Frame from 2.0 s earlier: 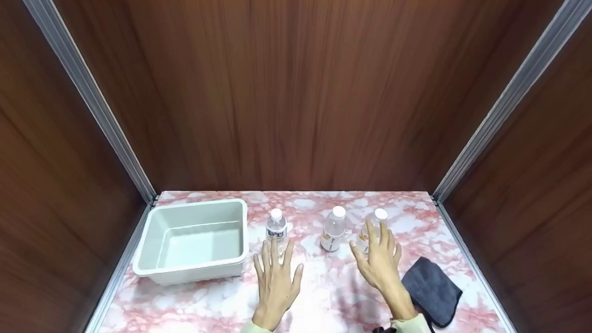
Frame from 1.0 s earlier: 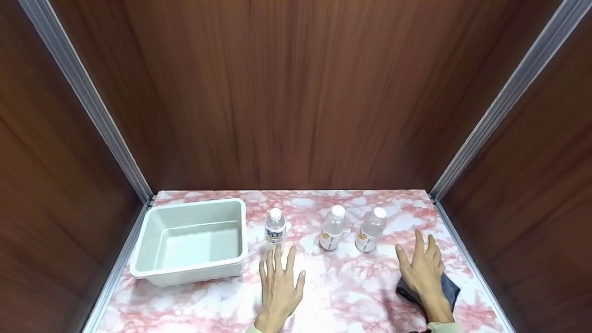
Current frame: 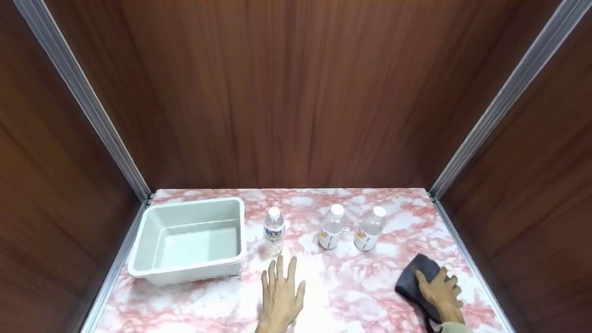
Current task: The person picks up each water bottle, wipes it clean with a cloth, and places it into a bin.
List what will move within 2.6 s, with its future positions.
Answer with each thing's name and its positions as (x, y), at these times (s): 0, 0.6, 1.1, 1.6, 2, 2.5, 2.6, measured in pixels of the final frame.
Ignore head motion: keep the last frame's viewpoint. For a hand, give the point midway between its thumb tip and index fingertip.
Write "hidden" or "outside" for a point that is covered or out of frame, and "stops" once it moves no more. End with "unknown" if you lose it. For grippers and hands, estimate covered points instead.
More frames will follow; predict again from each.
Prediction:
dark gray cloth: (419, 280) (420, 277) (418, 276) (412, 276) (417, 263) (416, 239) (414, 234)
left hand: (304, 266) (304, 273) (299, 272) (293, 263) (287, 249) (285, 232) (286, 230)
right hand: (435, 266) (429, 271) (426, 272) (426, 270) (430, 258) (427, 229) (425, 225)

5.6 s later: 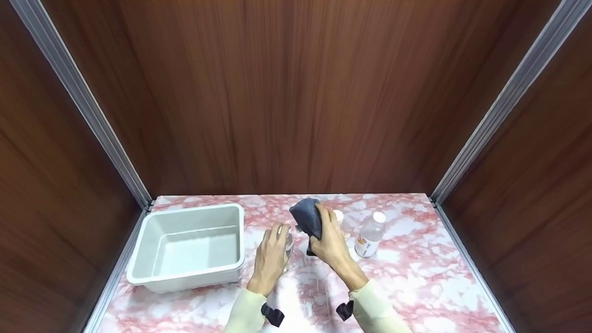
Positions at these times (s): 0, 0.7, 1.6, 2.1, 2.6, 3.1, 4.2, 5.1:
dark gray cloth: (307, 219) (300, 224) (292, 231) (293, 232) (292, 232) (292, 233) (296, 240) (301, 248)
right hand: (319, 217) (314, 223) (299, 234) (297, 236) (298, 239) (298, 240) (301, 247) (301, 255)

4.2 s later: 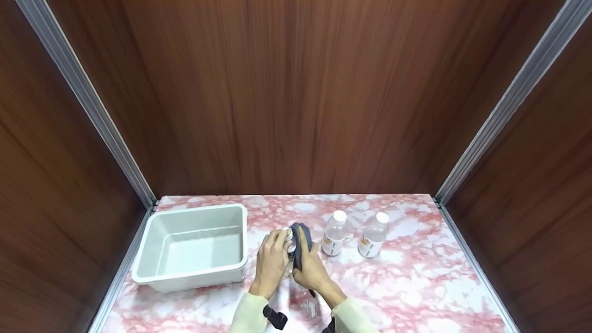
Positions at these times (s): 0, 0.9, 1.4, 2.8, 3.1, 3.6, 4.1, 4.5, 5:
dark gray cloth: (299, 240) (304, 249) (305, 249) (307, 257) (308, 261) (309, 250) (307, 237) stops
right hand: (304, 247) (304, 255) (304, 256) (305, 266) (308, 271) (316, 256) (317, 242) (316, 240) (312, 244)

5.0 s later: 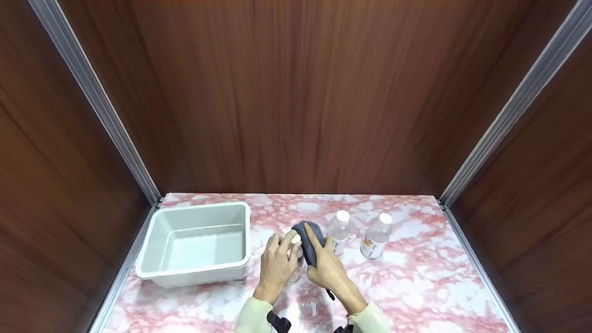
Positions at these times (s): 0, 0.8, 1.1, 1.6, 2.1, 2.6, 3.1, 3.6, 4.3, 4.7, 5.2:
dark gray cloth: (309, 239) (309, 240) (310, 241) (311, 245) (312, 250) (313, 253) (313, 255) (313, 256) (314, 262) (314, 262) (314, 248)
right hand: (315, 243) (310, 247) (311, 249) (311, 253) (311, 260) (311, 263) (312, 266) (312, 267) (312, 274) (314, 270) (323, 253)

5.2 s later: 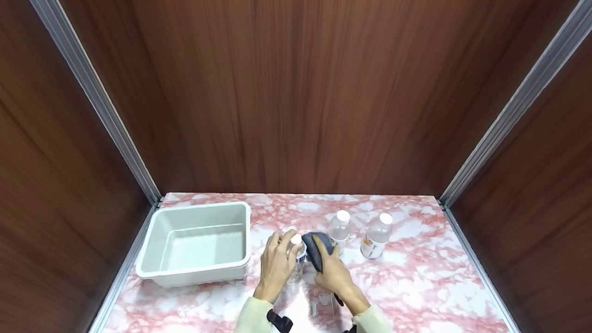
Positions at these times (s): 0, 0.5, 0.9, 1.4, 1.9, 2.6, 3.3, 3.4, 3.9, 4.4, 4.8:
right hand: (323, 253) (323, 244) (322, 247) (316, 252) (314, 252) (313, 254) (314, 257) (314, 259) (312, 263) stops

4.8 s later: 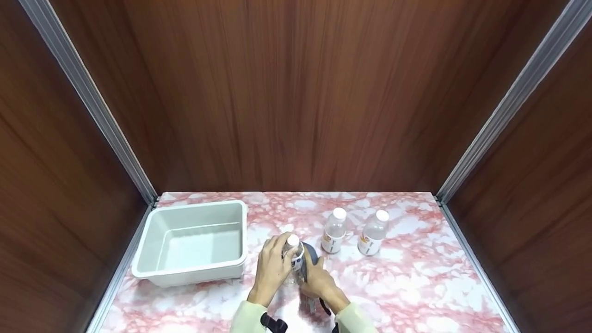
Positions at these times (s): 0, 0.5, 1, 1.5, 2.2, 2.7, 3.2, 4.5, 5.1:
dark gray cloth: (311, 254) (311, 255) (311, 257) (312, 257) (312, 260) (313, 263) (312, 264) (310, 241) (309, 240)
right hand: (309, 263) (309, 265) (309, 266) (309, 266) (310, 270) (309, 273) (311, 276) (320, 245) (316, 245)

